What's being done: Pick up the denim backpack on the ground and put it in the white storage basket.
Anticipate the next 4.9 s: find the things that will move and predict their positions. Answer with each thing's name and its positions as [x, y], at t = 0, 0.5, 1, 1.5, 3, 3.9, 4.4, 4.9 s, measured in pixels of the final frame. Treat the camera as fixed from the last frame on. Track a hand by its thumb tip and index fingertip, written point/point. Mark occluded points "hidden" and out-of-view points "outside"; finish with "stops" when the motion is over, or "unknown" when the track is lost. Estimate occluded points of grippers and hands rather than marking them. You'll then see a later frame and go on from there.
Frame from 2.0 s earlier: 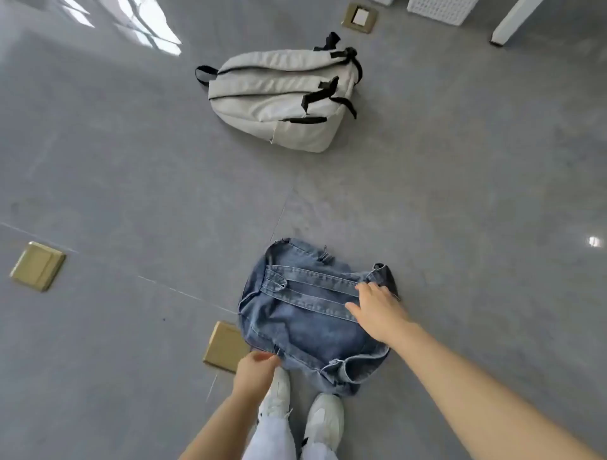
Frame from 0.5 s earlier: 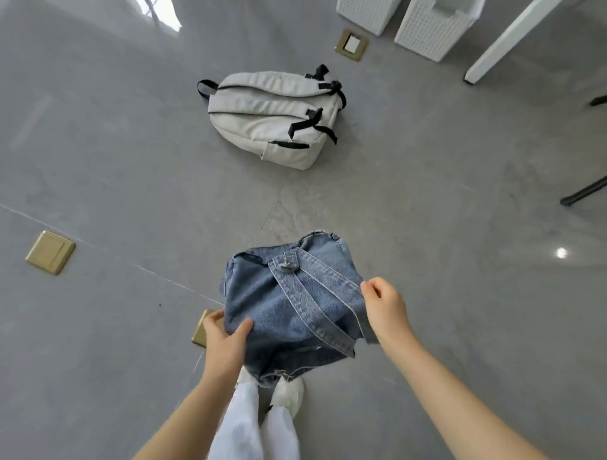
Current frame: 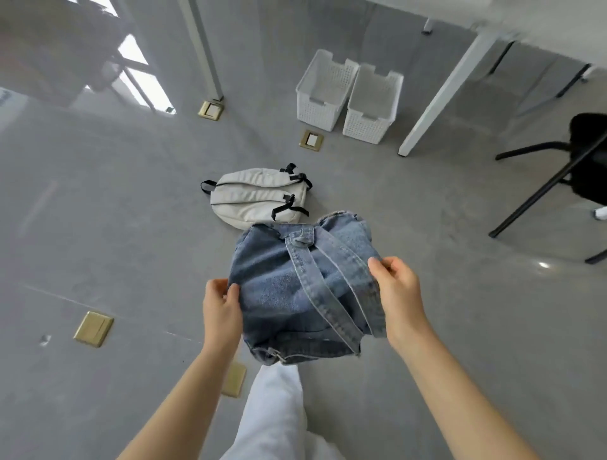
blue denim backpack: [305, 289] [341, 178] [403, 92] [390, 19] [304, 72] [330, 67] [330, 81] [341, 62]
left hand: [233, 283]/[235, 283] [267, 169]/[257, 164] [371, 114]/[357, 101] [353, 41]/[354, 41] [289, 74]/[282, 91] [318, 61]/[320, 64] [344, 69]/[342, 70] [330, 88]/[318, 88]
right hand: [369, 259]/[371, 272] [407, 150]/[415, 160] [454, 35]/[443, 56] outside [306, 38]/[303, 42] [345, 57]/[343, 56] [326, 68]/[330, 64] [349, 29]/[346, 29]

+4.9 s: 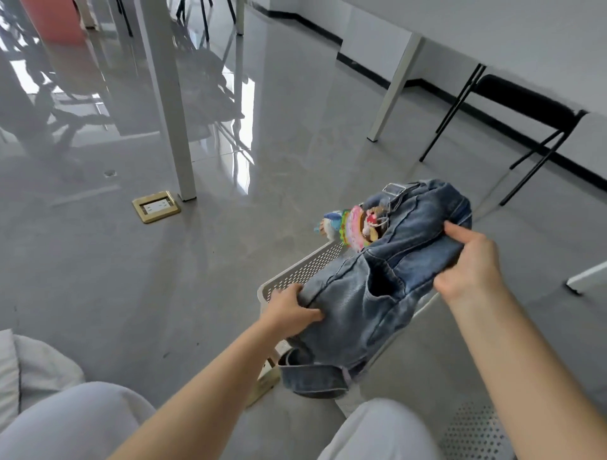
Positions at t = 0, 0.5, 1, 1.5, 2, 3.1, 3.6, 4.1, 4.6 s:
blue denim backpack: [377, 280] [392, 277] [382, 319] [367, 322] [349, 329] [363, 291] [356, 298] [359, 293] [369, 297]
left hand: [323, 314]/[306, 291] [313, 306]/[316, 301] [363, 285]/[361, 287] [355, 308]/[366, 289] [321, 316]/[334, 301] [345, 228]/[336, 228] [325, 273]/[332, 261] [343, 270]/[334, 245] [398, 263]/[380, 273]
right hand: [434, 222]/[423, 218] [439, 250]/[428, 240] [398, 323]/[383, 302] [396, 263]/[394, 267] [347, 249]/[374, 233] [396, 243]/[398, 246] [367, 286]/[380, 276] [416, 240]/[404, 231] [399, 256]/[403, 222]

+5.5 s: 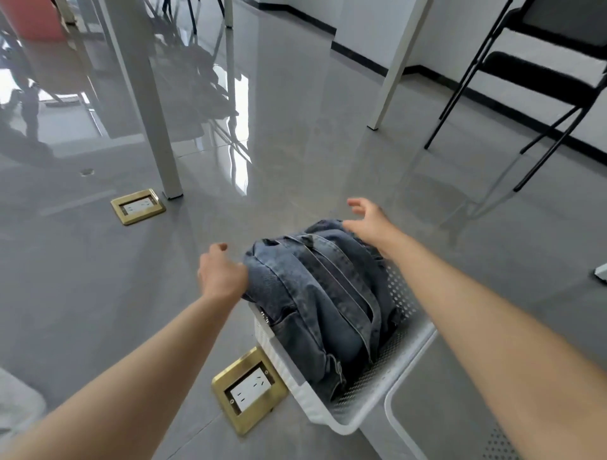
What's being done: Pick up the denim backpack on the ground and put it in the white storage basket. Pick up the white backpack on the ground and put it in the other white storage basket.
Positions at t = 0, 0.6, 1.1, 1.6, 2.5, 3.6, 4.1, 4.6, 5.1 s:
blue denim backpack: [322, 302] [322, 300] [331, 290] [324, 288] [318, 273] [348, 284] stops
white backpack with black straps: [17, 403] [17, 403] [17, 403] [17, 403] [17, 403] [17, 403] outside outside outside
left hand: [235, 270]/[226, 253] [300, 253]/[299, 258] [318, 238]/[301, 240] [299, 242]/[266, 217] [291, 252]/[282, 220] [26, 386]/[43, 371] outside outside outside
right hand: [341, 225]/[346, 208] [331, 247]/[336, 255] [376, 215]/[373, 215] [356, 240]/[360, 236] [350, 234]/[370, 221] [117, 350]/[125, 337] outside outside outside

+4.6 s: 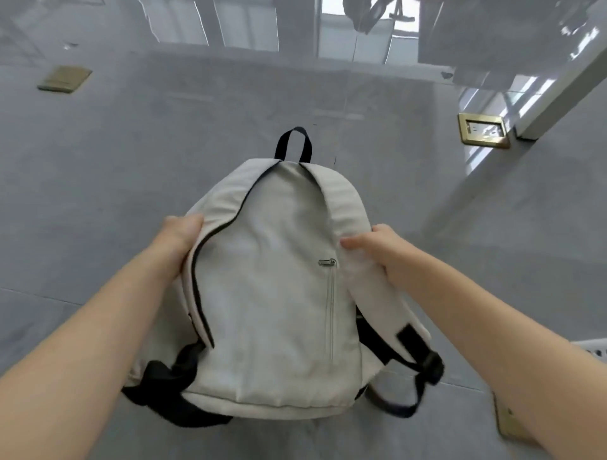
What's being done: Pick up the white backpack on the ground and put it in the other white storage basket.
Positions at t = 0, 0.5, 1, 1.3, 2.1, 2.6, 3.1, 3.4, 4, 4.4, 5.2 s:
white backpack with black straps: [270, 289] [277, 297] [282, 308] [333, 295] hidden outside hidden hidden hidden hidden hidden
left hand: [205, 226]/[198, 233] [292, 262]/[217, 240] [233, 274]/[201, 267] [272, 228]/[287, 233] outside outside unknown
right hand: [335, 243]/[345, 245] [314, 265]/[332, 263] [331, 274]/[338, 274] [398, 219]/[374, 244] unknown

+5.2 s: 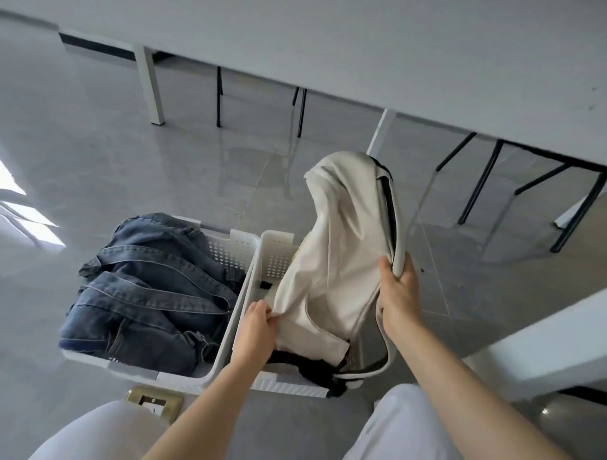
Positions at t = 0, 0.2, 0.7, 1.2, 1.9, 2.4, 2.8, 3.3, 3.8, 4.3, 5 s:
white backpack with black straps: [337, 270] [342, 271] [326, 284] [290, 284] [268, 293] [270, 288] [315, 289] [328, 280] [307, 291] [297, 292] [246, 266]
left hand: [271, 316]/[270, 321] [261, 304]/[266, 311] [325, 286]/[315, 256] [269, 290]/[271, 285] [218, 252]/[213, 256] [241, 271]/[229, 250] [320, 264]/[312, 289] [283, 202]/[290, 210] [245, 247]/[248, 246] [305, 248]/[304, 243] [193, 188]/[184, 193]
right hand: [386, 254]/[385, 256] [395, 265]/[396, 272] [370, 280]/[369, 279] [329, 293]/[334, 282] [343, 302]/[344, 306] [310, 317]/[316, 295] [314, 232]/[334, 220] [375, 202]/[377, 224] [355, 224]/[355, 220] [308, 178]/[311, 176] [294, 220]/[294, 206]

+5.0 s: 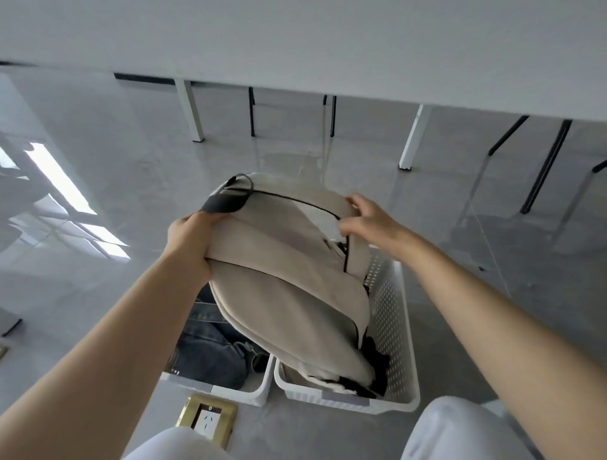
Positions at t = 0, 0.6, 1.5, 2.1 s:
white backpack with black straps: [289, 280] [284, 293] [286, 307] [286, 302]
left hand: [232, 206]/[224, 211] [240, 229]/[237, 235] [245, 391]/[244, 321] [252, 381]/[247, 312]
right hand: [335, 228]/[334, 213] [284, 285]/[307, 249] [262, 321]/[282, 286] [266, 318]/[284, 284]

